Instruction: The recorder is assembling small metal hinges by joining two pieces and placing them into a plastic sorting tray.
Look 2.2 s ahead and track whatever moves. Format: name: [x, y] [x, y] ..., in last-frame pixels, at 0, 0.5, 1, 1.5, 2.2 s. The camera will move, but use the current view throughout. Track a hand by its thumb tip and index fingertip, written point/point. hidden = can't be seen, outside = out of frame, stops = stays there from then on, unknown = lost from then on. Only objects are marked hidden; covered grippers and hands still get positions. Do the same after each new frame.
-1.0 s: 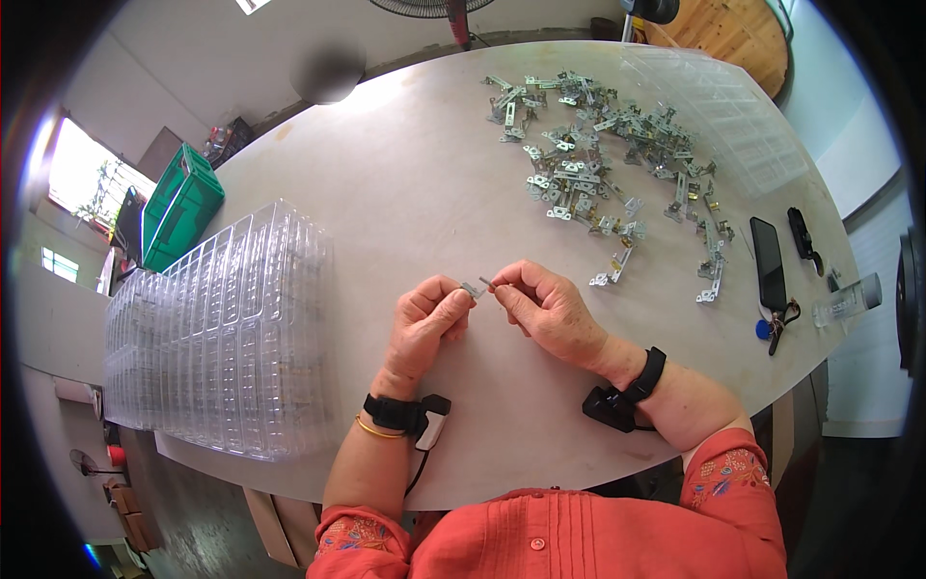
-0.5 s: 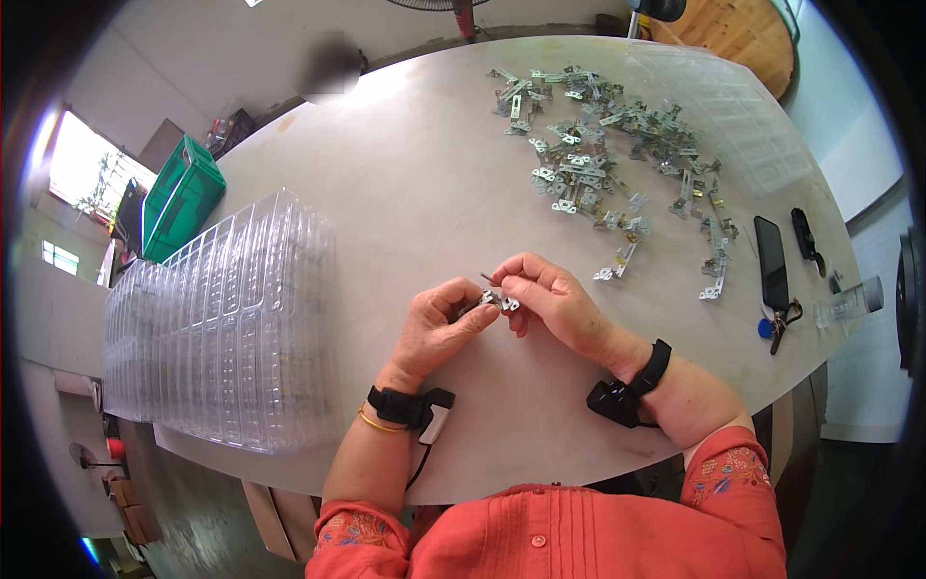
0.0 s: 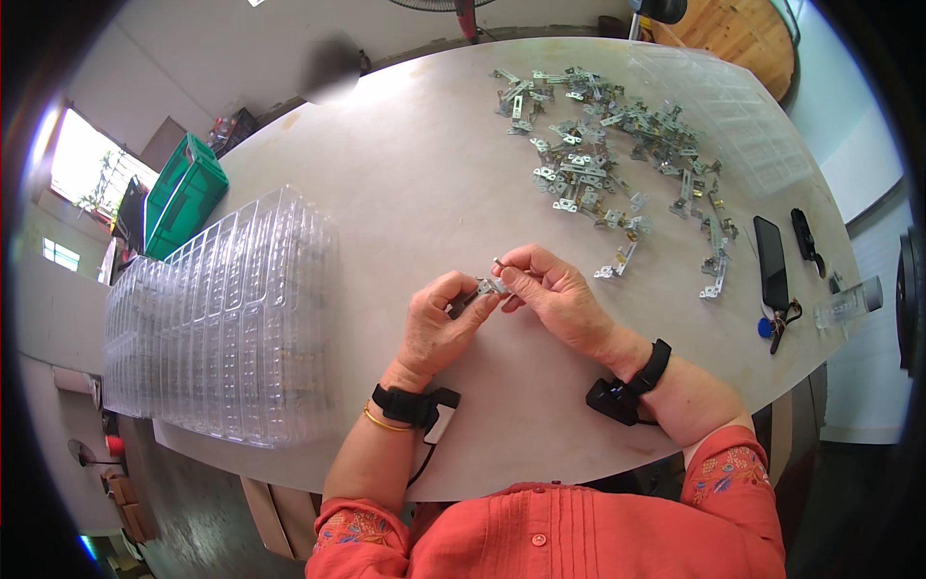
silver metal hinge bracket: [486, 289] [490, 273] [479, 255] [490, 261] [482, 251]
small thin metal pin: [499, 263] [511, 250] [511, 248] [499, 265] [508, 268]
left hand: [494, 300]/[479, 302] [469, 283]/[478, 272] [474, 281]/[470, 262] [486, 290]/[477, 263] [477, 269]/[467, 257]
right hand: [509, 271]/[501, 268] [519, 259]/[510, 259] [522, 260]/[517, 254] [512, 276]/[506, 279] [517, 276]/[513, 285]

